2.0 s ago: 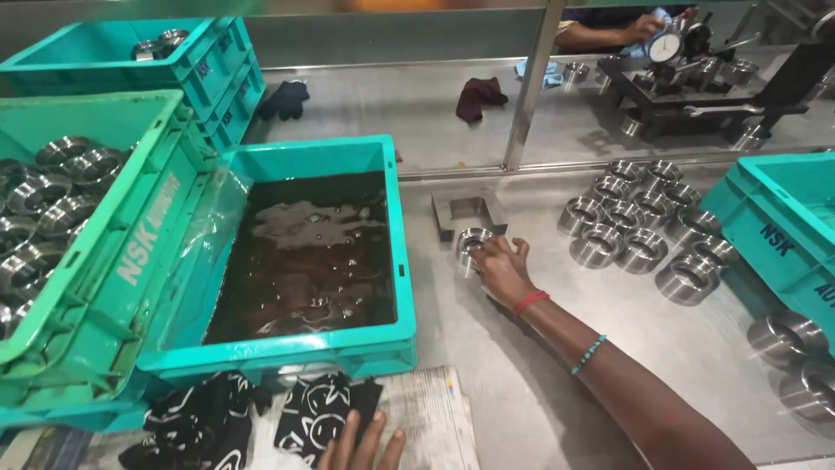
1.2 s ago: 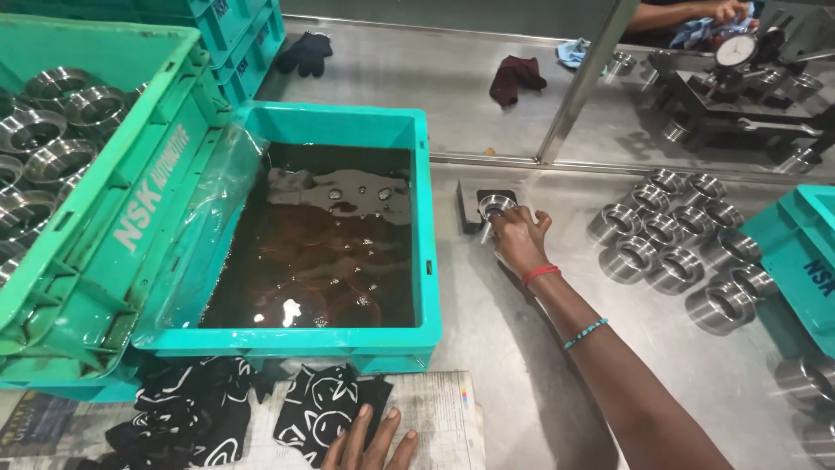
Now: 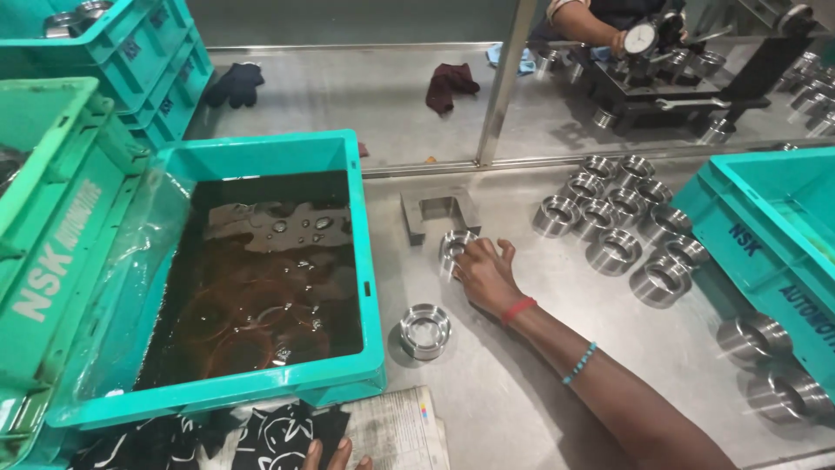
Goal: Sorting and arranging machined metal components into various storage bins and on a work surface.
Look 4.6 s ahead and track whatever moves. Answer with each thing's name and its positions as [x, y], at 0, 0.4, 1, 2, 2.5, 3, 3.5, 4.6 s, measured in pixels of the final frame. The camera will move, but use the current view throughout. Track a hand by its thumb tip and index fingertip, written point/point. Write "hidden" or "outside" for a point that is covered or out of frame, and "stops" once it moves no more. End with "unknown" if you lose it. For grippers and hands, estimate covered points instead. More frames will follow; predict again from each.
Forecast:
machined steel ring: [458, 252] [443, 224] [435, 219] [444, 231] [501, 335] [517, 359] stops
black cloth with white pattern: [290, 437] [290, 437] [290, 437] [290, 437] [290, 437] [465, 401] [435, 219] [458, 249]
right hand: [460, 272]/[456, 264] [436, 247]/[441, 241] [435, 244]/[434, 236] [416, 258]/[434, 246] [488, 364]/[492, 348] [490, 389]/[462, 361] [452, 221]/[442, 200] [463, 248]/[451, 235]

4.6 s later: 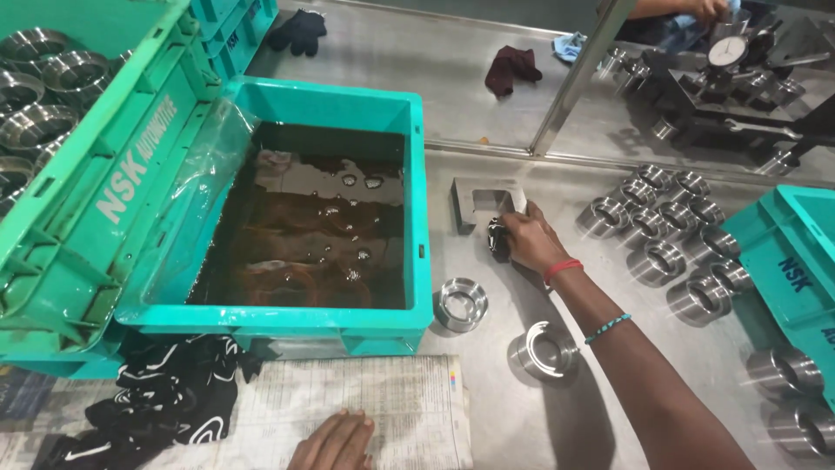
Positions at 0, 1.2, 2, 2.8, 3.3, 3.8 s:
machined steel ring: [547, 351] [529, 346] [495, 228] [511, 275] [510, 362] [510, 362]
machined steel ring: [656, 262] [656, 262] [656, 262] [656, 262] [657, 264] [536, 284]
black cloth with white pattern: [501, 238] [321, 381] [267, 371] stops
left hand: [370, 453]/[366, 424] [306, 440]/[330, 408] [373, 441]/[373, 413] [392, 426]/[398, 401] [383, 450]/[385, 423] [402, 457]/[399, 428]
right hand: [509, 237]/[500, 221] [531, 352]/[529, 343] [500, 258]/[499, 246] [499, 296]/[509, 283] [622, 281]/[637, 264] [546, 309]/[542, 298]

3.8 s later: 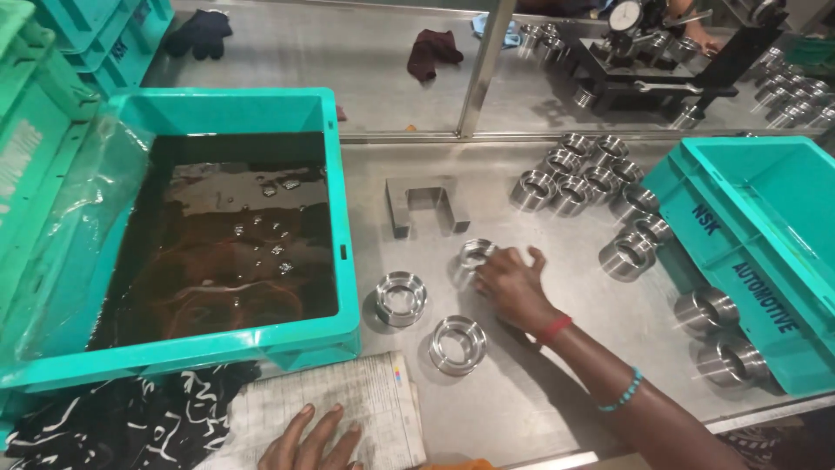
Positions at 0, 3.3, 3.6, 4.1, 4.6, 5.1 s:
machined steel ring: [478, 262] [472, 351] stops
machined steel ring: hidden [502, 203] [502, 203] [497, 203] [437, 268] [419, 220]
machined steel ring: [532, 191] [551, 229] [559, 289] [555, 316] stops
machined steel ring: hidden [562, 202] [565, 252] [568, 265] [572, 278] [572, 278]
machined steel ring: hidden [596, 195] [602, 241] [599, 257] stops
machined steel ring: hidden [582, 259] [585, 330] [591, 363] stops
left hand: [357, 458]/[352, 430] [330, 454]/[328, 432] [343, 449]/[335, 419] [348, 454]/[337, 424] [357, 454]/[344, 423] [358, 456]/[344, 423]
right hand: [485, 285]/[481, 275] [539, 238]/[560, 206] [554, 303]/[572, 260] [501, 244]/[506, 205] [451, 293]/[444, 274] [431, 243]/[424, 232]

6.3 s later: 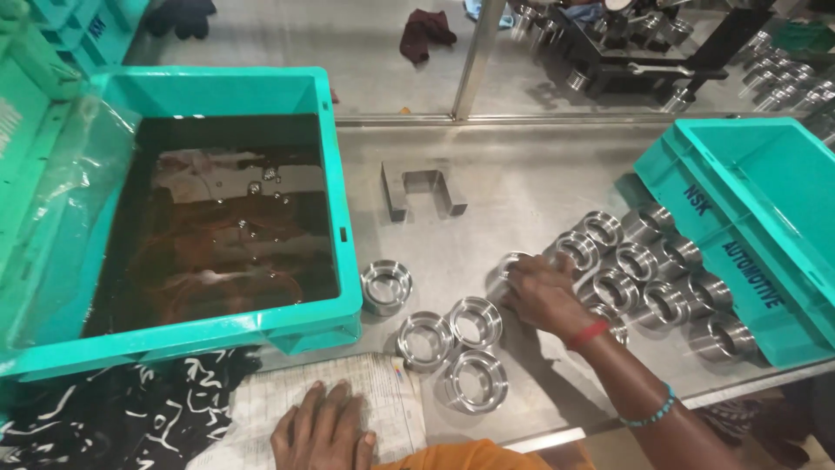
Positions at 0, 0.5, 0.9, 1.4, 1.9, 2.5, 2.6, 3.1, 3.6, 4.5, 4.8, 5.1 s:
machined steel ring: [511, 277] [425, 213] [421, 195] [436, 289] [436, 305] stops
machined steel ring: [571, 253] [571, 253] [571, 253] [571, 253] [567, 254] [429, 228] [428, 215] [426, 204] [486, 283] [485, 310] stops
machined steel ring: [599, 231] [599, 231] [599, 231] [599, 231] [599, 231] [599, 231] [599, 231] [599, 231] [599, 231] [511, 249] [438, 233] [422, 197]
right hand: [506, 297]/[511, 283] [433, 234]/[432, 229] [425, 222]/[421, 212] [432, 336]/[441, 317] [570, 273]/[583, 265] [436, 250]/[432, 241] [433, 236]/[429, 228] [427, 227]/[427, 219] [483, 310]/[489, 306] [523, 277]/[517, 270] [447, 260]/[438, 247] [425, 222]/[420, 211]

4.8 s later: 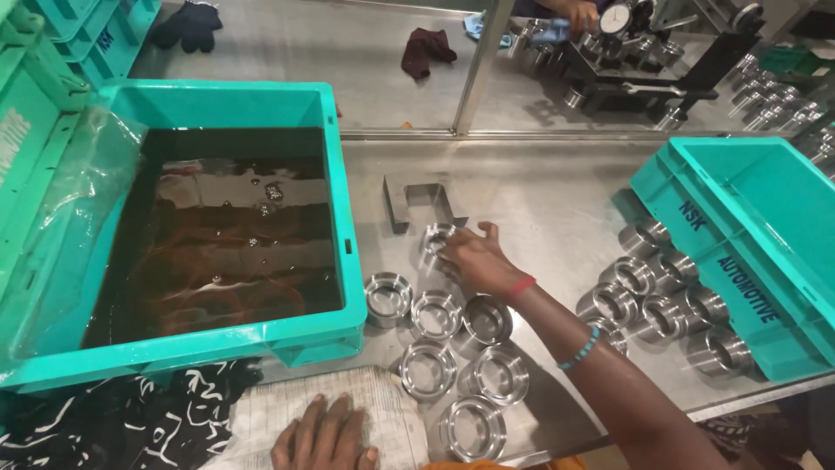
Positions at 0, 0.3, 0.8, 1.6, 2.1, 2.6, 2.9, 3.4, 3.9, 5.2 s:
machined steel ring: [440, 244] [424, 208] [429, 246] [372, 375] [386, 352] stops
machined steel ring: [604, 339] [604, 339] [604, 339] [604, 339] [604, 339] [588, 341] [585, 342] [467, 268] [423, 218] [560, 390]
right hand: [448, 271]/[440, 258] [427, 233]/[422, 223] [434, 271]/[435, 266] [393, 402]/[377, 385] [406, 388]/[384, 380] [555, 320]/[572, 318] [555, 332]/[571, 315] [480, 284]/[469, 268] [437, 229]/[426, 225] [597, 306]/[608, 305]

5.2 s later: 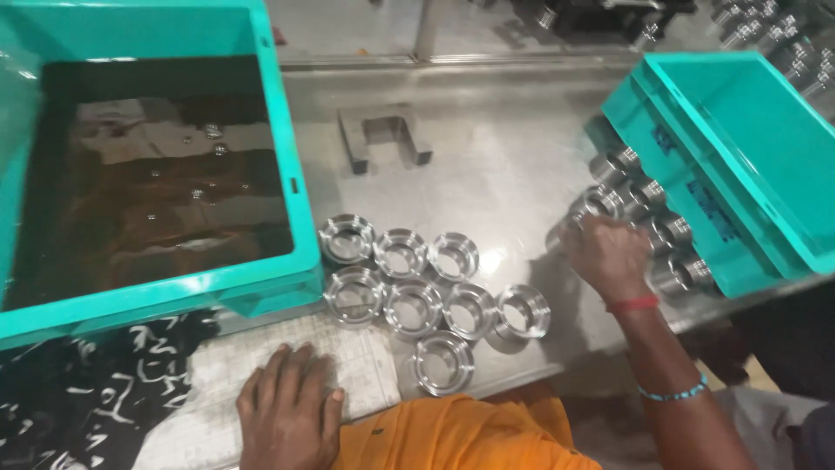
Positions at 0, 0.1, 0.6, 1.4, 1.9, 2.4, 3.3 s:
machined steel ring: [574, 232] [571, 235] [425, 198] [395, 163] [499, 237] [503, 269] [503, 269]
machined steel ring: [598, 205] [598, 205] [598, 205] [598, 205] [598, 205] [599, 207] [568, 199]
machined steel ring: [623, 246] [623, 246] [623, 246] [623, 246] [623, 246] [612, 242] [594, 237]
machined steel ring: [641, 197] [641, 197] [641, 197] [641, 197] [641, 197] [641, 197] [612, 163]
machined steel ring: [668, 232] [668, 232] [668, 232] [668, 232] [668, 232] [668, 232] [642, 195]
right hand: [563, 234]/[574, 232] [558, 241]/[574, 237] [437, 222]/[431, 209] [404, 183]/[398, 172] [494, 261]/[499, 260] [596, 213]/[619, 185] [562, 188]/[572, 168]

